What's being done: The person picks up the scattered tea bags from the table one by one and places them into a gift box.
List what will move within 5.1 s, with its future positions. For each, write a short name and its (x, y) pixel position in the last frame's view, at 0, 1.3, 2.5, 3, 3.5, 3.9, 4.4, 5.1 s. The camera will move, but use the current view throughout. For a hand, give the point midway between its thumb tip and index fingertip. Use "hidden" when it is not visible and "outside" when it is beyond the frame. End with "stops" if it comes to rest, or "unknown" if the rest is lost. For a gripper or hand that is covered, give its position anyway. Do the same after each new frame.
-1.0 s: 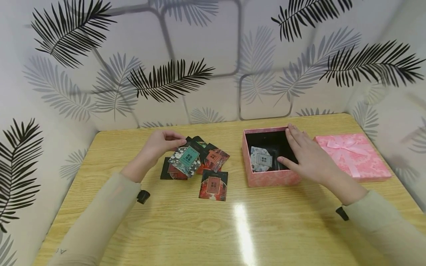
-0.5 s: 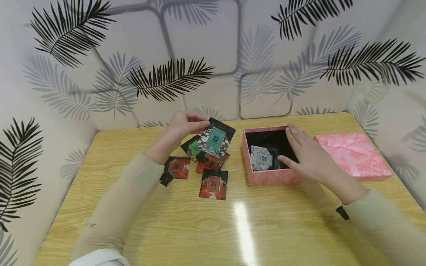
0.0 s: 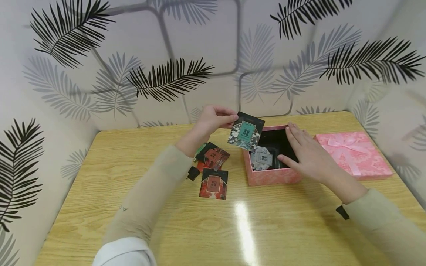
teal and black tea bag: (246, 132) (265, 155) (266, 160) stops
left hand: (237, 118) (263, 141) (247, 133) (222, 131) (200, 135) (187, 142) (179, 147) (178, 157)

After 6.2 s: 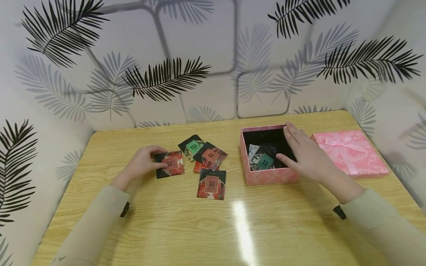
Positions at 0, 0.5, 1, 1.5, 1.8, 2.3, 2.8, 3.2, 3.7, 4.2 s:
red floral tea bag: (170, 164) (168, 157) (175, 147) (192, 138) (211, 132) (238, 131) (260, 138) (267, 143) (268, 149) (266, 157)
left hand: (173, 156) (168, 148) (173, 138) (191, 125) (209, 120) (234, 117) (254, 125) (261, 130) (262, 138) (261, 139)

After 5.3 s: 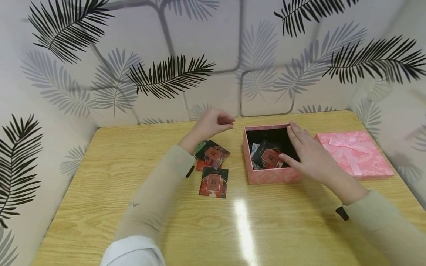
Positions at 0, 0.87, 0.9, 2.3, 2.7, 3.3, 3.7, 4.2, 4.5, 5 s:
green and black tea bag: (199, 147) (199, 147) (199, 147) (196, 144) (193, 144) (185, 138) (188, 127) (209, 120) (226, 121) (251, 131)
left hand: (233, 125) (206, 131) (205, 131) (197, 138) (192, 137) (181, 131) (182, 121) (200, 113) (216, 114) (240, 121)

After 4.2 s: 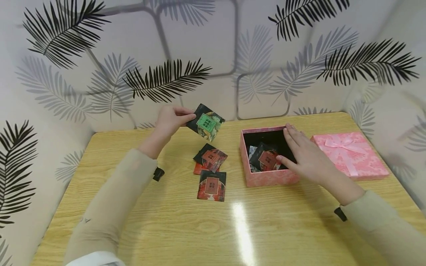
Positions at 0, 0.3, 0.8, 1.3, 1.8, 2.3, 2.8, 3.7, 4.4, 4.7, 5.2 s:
green and black tea bag: (206, 123) (223, 124) (248, 133) (264, 144) (265, 153) (265, 163) stops
left hand: (197, 116) (213, 116) (237, 124) (254, 133) (260, 142) (259, 140) (241, 130) (212, 138) (209, 144) (210, 147) (213, 150)

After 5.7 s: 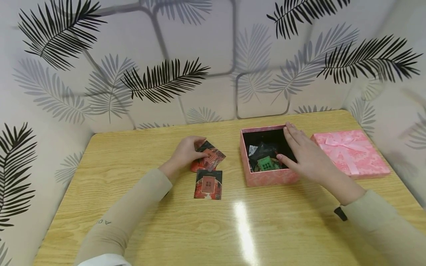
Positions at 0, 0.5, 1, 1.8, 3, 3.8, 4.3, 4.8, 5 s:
maroon and black tea bag: (209, 155) (205, 156) (205, 147) (217, 134) (265, 150) (267, 162) stops
left hand: (209, 145) (202, 142) (198, 135) (211, 118) (260, 133) (264, 139) (248, 131) (222, 131) (216, 133)

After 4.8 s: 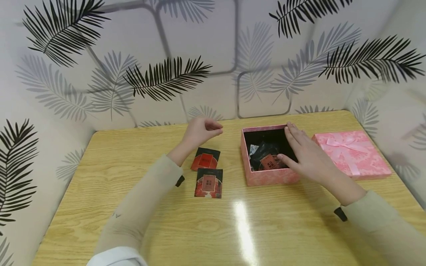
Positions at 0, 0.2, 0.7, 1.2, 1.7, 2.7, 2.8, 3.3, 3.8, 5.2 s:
bright red and black tea bag: (206, 160) (206, 160) (206, 160) (206, 160) (205, 157) (205, 155) (204, 155) (200, 148) (200, 137) (256, 136)
left hand: (223, 130) (217, 132) (211, 142) (208, 148) (208, 152) (205, 148) (204, 147) (199, 138) (202, 126) (258, 123)

